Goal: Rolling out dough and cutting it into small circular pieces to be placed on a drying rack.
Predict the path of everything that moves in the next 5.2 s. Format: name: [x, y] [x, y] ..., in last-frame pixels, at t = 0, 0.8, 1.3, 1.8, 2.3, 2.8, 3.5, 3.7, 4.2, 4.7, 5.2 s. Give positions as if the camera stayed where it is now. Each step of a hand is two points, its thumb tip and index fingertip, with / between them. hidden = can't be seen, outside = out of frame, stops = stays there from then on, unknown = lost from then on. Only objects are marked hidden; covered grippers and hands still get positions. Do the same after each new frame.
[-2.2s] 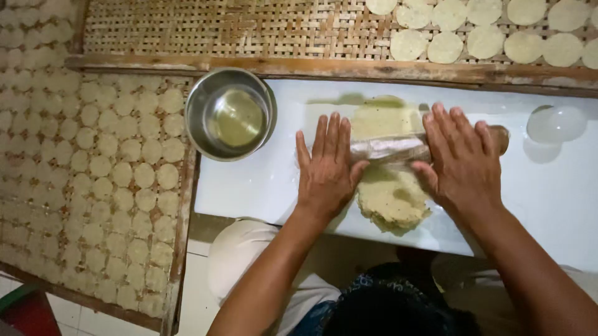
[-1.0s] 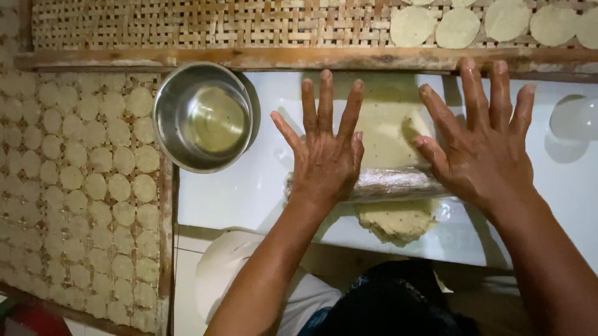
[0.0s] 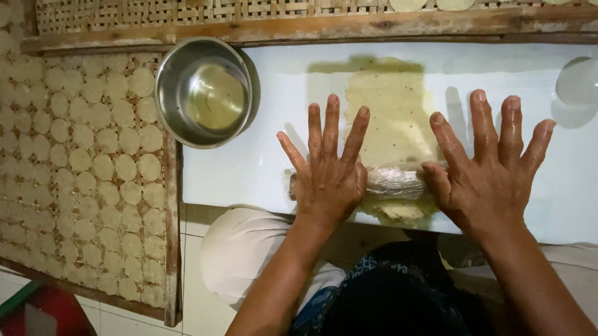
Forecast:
plastic-wrapped wooden rolling pin: [400, 182] [404, 194] [400, 200] [405, 198] [397, 211] [391, 163] [383, 101] [392, 125] [395, 164] [384, 79] [387, 81]
left hand: [354, 163]/[364, 111] [369, 165]/[358, 115] [356, 169]/[350, 129] [343, 131]/[359, 86] [356, 222]/[352, 186] [371, 169]/[350, 113] [348, 43]/outside [357, 108]/[325, 52] [349, 163]/[307, 121] [339, 17]/outside [352, 43]/outside
right hand: [423, 165]/[436, 120] [436, 170]/[443, 125] [437, 169]/[440, 129] [434, 144]/[440, 92] [437, 223]/[425, 178] [410, 164]/[427, 108] [411, 54]/outside [403, 117]/[416, 51] [429, 174]/[451, 116] [434, 12]/outside [430, 40]/outside

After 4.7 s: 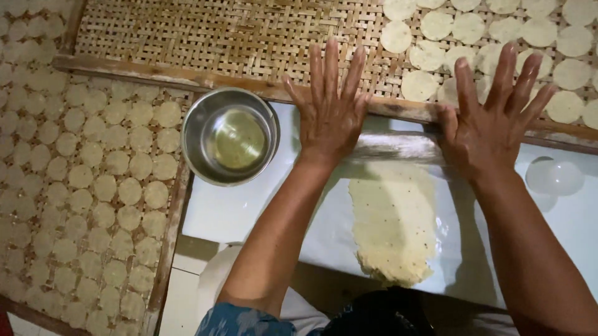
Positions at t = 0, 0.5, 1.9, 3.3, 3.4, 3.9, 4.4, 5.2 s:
plastic-wrapped wooden rolling pin: [402, 147] [405, 149] [415, 239] [431, 246] [446, 244] outside outside outside
small translucent plastic cup: [555, 177] [555, 177] [555, 177] [555, 177] [555, 177] [555, 177] outside [385, 159]
left hand: [368, 94]/[358, 50] [377, 115]/[366, 71] [384, 220]/[371, 182] [392, 220]/[380, 178] [392, 215]/[377, 169] [331, 143]/[308, 108] [380, 152]/[366, 150] [357, 142]/[350, 121]
right hand: [441, 106]/[462, 62] [437, 125]/[453, 83] [458, 225]/[461, 185] [456, 258]/[443, 219] [462, 254]/[457, 223] outside outside [398, 175]/[382, 143]

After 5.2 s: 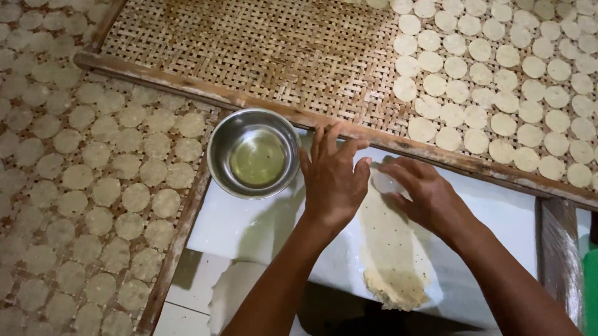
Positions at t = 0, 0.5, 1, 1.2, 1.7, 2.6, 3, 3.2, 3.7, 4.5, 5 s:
small translucent plastic cup: [388, 178] [383, 178] [383, 177] [383, 177] [383, 182] [382, 172] [381, 172] [382, 172] [437, 163] [406, 175] [408, 178]
left hand: [367, 162]/[363, 146] [371, 165]/[364, 147] [371, 168]/[365, 151] [372, 170]/[365, 151] [374, 175]/[363, 141] [375, 172]/[368, 141] [376, 174]/[368, 144] [377, 174]/[369, 143] stops
right hand: [388, 197]/[381, 168] [385, 197]/[377, 165] [389, 193]/[376, 166] [384, 192]/[377, 164] [378, 198]/[379, 147] [380, 190]/[374, 158] [385, 185]/[371, 159] [376, 183]/[385, 156] [431, 183]/[429, 145] [407, 197]/[397, 159] [408, 198]/[407, 162]

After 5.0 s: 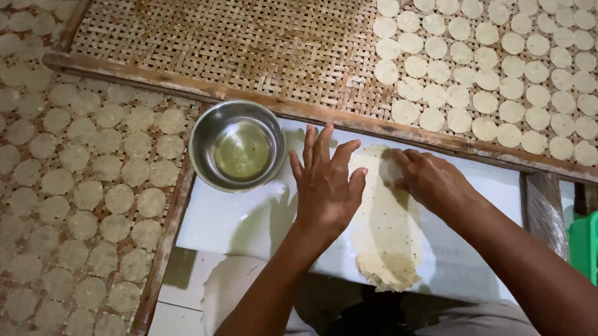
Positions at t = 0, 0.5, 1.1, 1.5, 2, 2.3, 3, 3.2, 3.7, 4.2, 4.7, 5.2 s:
small translucent plastic cup: [394, 170] [394, 166] [396, 167] [397, 167] [395, 168] [389, 180] [375, 192] [376, 191] [376, 192] [371, 196] [375, 193] [384, 187]
right hand: [397, 188]/[393, 152] [391, 181]/[397, 150] [401, 184]/[385, 161] [389, 185]/[384, 152] [388, 183]/[394, 152] [389, 195]/[385, 157] [378, 206]/[369, 181] [370, 208]/[374, 176] [374, 208]/[374, 182] [377, 215]/[360, 190] [370, 208]/[366, 179] [375, 204]/[366, 167]

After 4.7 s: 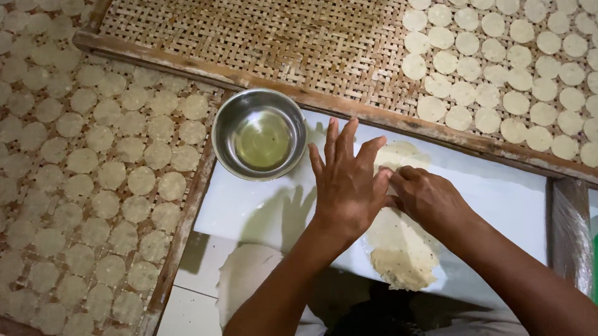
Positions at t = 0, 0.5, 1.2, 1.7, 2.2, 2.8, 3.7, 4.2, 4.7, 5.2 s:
small translucent plastic cup: [392, 189] [403, 183] [418, 193] [414, 190] [412, 190] [414, 191] [412, 188] [395, 212] [390, 213] [389, 212]
right hand: [386, 203]/[384, 174] [392, 200]/[385, 161] [420, 214]/[417, 177] [418, 211]/[414, 172] [419, 212]/[410, 172] [414, 216]/[399, 203] [416, 210]/[404, 174] [400, 235]/[388, 194] [408, 230]/[384, 194] [405, 229]/[381, 198]

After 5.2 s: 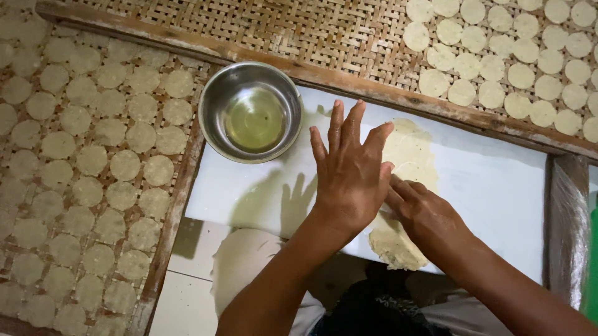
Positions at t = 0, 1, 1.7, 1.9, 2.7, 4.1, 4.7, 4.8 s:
small translucent plastic cup: [389, 198] [391, 200] [426, 200] [418, 199] [413, 197] [521, 174] [524, 183] [524, 183]
left hand: [386, 168]/[385, 125] [389, 169]/[388, 125] [388, 167]/[387, 124] [386, 166]/[384, 123] [383, 166]/[384, 124] [361, 156]/[391, 125] [370, 156]/[391, 128] [370, 159]/[392, 129]
right hand: [405, 215]/[381, 183] [385, 216]/[386, 185] [424, 221]/[422, 183] [420, 220]/[414, 183] [412, 220]/[409, 178] [503, 188]/[511, 147] [454, 138]/[444, 125] [432, 147]/[422, 122]

